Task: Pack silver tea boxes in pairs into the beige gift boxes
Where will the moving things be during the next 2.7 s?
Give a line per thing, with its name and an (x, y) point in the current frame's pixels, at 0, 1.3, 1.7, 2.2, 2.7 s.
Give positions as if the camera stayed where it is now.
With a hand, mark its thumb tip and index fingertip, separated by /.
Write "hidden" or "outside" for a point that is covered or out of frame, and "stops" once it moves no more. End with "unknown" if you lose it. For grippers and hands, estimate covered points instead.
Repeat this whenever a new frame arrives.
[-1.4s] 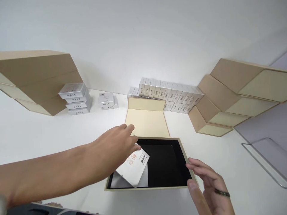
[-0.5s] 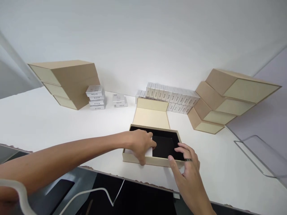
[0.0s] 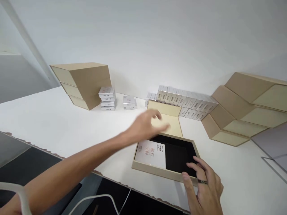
silver tea box: (129, 100) (185, 164) (181, 162) (181, 162) hidden
silver tea box: (130, 106) (130, 106) (135, 106) (143, 105) (186, 161)
left hand: (165, 125)/(158, 118) (185, 191)/(182, 164) (142, 106)/(133, 99) (141, 109)/(136, 103) (176, 177)/(174, 151)
right hand: (185, 173)/(186, 165) (227, 188)/(227, 186) (194, 166)/(198, 160) (204, 167)/(210, 164) (196, 171)/(194, 155)

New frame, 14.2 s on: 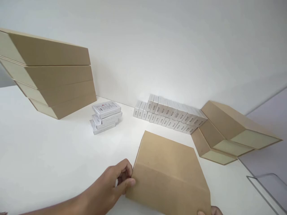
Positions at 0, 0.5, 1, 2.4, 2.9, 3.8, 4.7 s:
beige gift box: (170, 174) (168, 154) stops
silver tea box: (107, 109) (106, 109) (137, 128) (150, 159) hidden hidden hidden
silver tea box: (108, 118) (108, 118) (108, 118) (125, 114) (154, 162) (158, 160) (158, 160)
silver tea box: (105, 124) (105, 124) (105, 124) (105, 124) (105, 124) (108, 118) (181, 149)
left hand: (133, 179)/(126, 185) (107, 115)/(90, 102) (141, 139)/(143, 120) (135, 115)/(127, 101) (159, 192)/(165, 164) (105, 127)/(99, 111) (176, 139)/(165, 139)

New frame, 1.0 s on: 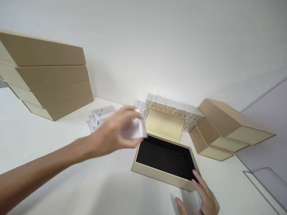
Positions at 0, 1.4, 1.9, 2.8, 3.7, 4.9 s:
silver tea box: (135, 128) (149, 158) hidden hidden hidden hidden
silver tea box: (104, 113) (122, 113) (152, 161) (156, 158) stops
silver tea box: (97, 122) (97, 122) (97, 122) (105, 118) (179, 147) (179, 169)
left hand: (139, 138)/(140, 119) (132, 115)/(124, 101) (158, 190)/(164, 162) (102, 127)/(96, 112) (174, 137)/(163, 138) (181, 156)/(174, 158)
right hand: (179, 191)/(190, 179) (174, 190)/(186, 182) (177, 191)/(187, 182) (173, 192)/(184, 181) unknown

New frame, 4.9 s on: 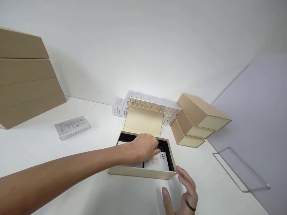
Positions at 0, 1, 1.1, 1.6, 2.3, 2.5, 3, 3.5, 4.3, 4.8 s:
silver tea box: (73, 127) (128, 131) (142, 136) (161, 150) (158, 151) (158, 151) (162, 160) (160, 161) (156, 159) (160, 160)
left hand: (158, 150)/(152, 152) (121, 140)/(129, 122) (131, 143)/(142, 130) (154, 157)/(157, 153) (160, 181)/(153, 155) (156, 179)/(152, 157) (163, 178)/(155, 160) (149, 185)/(157, 146) (123, 184)/(144, 158) (140, 136)/(138, 124)
right hand: (167, 185)/(178, 178) (164, 186)/(174, 178) (164, 187)/(174, 178) (167, 187)/(177, 178) (166, 187)/(173, 178) (165, 188)/(173, 178) (164, 190)/(171, 178) (162, 179)/(162, 162) (155, 179)/(147, 161) (178, 146)/(173, 139)

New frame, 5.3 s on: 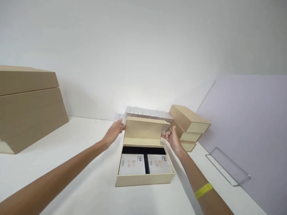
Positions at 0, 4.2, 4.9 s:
beige gift box: (145, 155) (56, 69) (56, 69)
beige gift box: (190, 119) (194, 148) (135, 167)
right hand: (166, 127)/(161, 130) (199, 175)/(228, 159) (163, 189)/(169, 174)

